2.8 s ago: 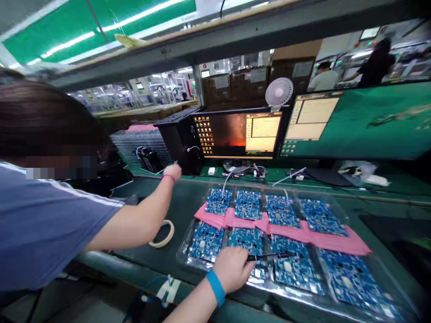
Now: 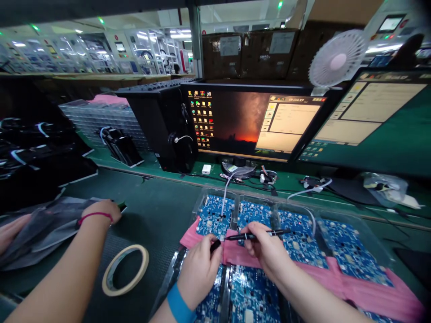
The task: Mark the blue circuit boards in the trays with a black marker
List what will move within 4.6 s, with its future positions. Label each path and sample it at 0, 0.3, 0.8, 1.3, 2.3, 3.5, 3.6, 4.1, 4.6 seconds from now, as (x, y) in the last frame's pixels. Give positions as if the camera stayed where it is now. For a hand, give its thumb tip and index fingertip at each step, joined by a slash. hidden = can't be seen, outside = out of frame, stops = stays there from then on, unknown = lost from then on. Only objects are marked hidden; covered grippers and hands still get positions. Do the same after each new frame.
black marker: (259, 235) (253, 245) (268, 270) (231, 265) (288, 309) outside outside outside outside
black marker cap: (215, 246) (226, 250) (237, 267) (224, 246) (257, 262) outside outside outside outside
white ribbon cable: (226, 190) (226, 190) (226, 190) (225, 186) (236, 208) (239, 219) (237, 216) (240, 219) (242, 219)
left hand: (218, 247)/(218, 240) (224, 255)/(227, 249) (239, 270)/(243, 264) (222, 218)/(221, 222) (211, 254)/(206, 267) (210, 276)/(207, 289) (212, 272)/(209, 285) (219, 278)/(214, 291) (222, 278)/(218, 293)
right hand: (249, 223)/(244, 234) (240, 233)/(235, 243) (247, 258)/(231, 249) (230, 275)/(223, 259) (273, 300)/(256, 279) outside outside outside outside

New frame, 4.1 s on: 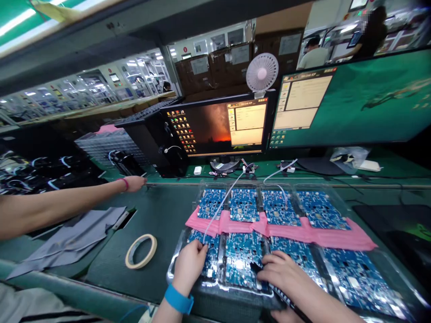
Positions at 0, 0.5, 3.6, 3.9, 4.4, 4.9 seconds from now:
black marker: (277, 292) (280, 292) hidden (312, 278) (300, 215) (315, 218)
black marker cap: (255, 268) (256, 267) hidden (273, 272) (270, 265) (268, 258)
left hand: (204, 245)/(202, 254) (206, 244)/(204, 254) (283, 279)/(267, 279) (286, 282)/(268, 278) (277, 272)/(270, 271) (270, 261)/(270, 263)
right hand: (266, 297)/(256, 283) (271, 297)/(257, 282) (274, 281)/(278, 288) (291, 260)/(282, 268) (288, 209)/(284, 213) (297, 209)/(292, 215)

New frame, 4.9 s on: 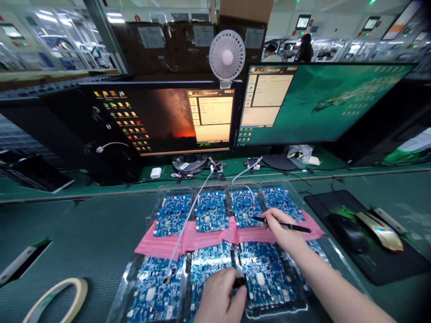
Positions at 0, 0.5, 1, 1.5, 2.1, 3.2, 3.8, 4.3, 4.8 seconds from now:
black marker: (283, 224) (276, 260) (272, 285) (270, 248) (261, 229) (252, 219) (250, 223) (247, 220) (246, 221)
black marker cap: (239, 282) (232, 269) (249, 294) (246, 250) (246, 236) (241, 230) (240, 234) (237, 232) (237, 232)
white ribbon cable: (241, 184) (241, 184) (241, 184) (241, 184) (241, 183) (267, 205) (266, 207) (263, 206) (263, 206)
left hand: (242, 287)/(242, 287) (235, 275)/(236, 266) (242, 300)/(247, 290) (248, 257)/(244, 255) (249, 241)/(249, 229) (245, 236)/(243, 226) stops
right hand: (266, 217)/(261, 222) (262, 250)/(258, 262) (251, 277)/(234, 280) (259, 210)/(257, 207) (254, 204)/(256, 207) (278, 262)/(280, 269) (275, 266)/(275, 269) (356, 214)/(356, 213) (350, 216)/(347, 218)

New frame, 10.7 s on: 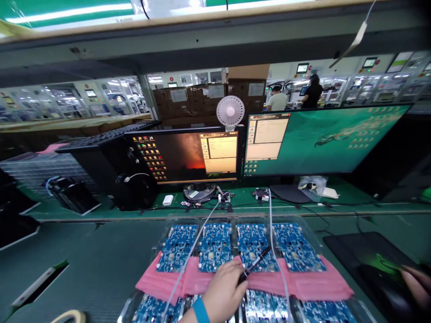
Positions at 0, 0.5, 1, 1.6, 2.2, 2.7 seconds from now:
black marker: (255, 264) (255, 263) (255, 262) (271, 286) stops
black marker cap: (242, 276) (242, 276) (244, 276) (254, 297) stops
left hand: (246, 284)/(247, 270) (246, 283)/(247, 270) (246, 281)/(248, 270) (260, 309)/(260, 299) stops

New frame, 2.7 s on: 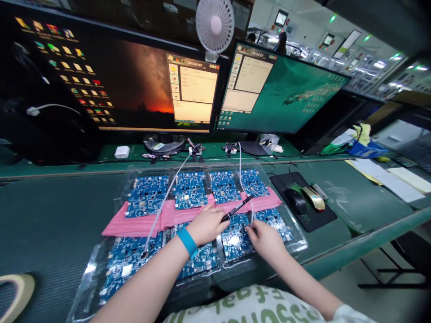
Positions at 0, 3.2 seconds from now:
black marker: (237, 208) (228, 203)

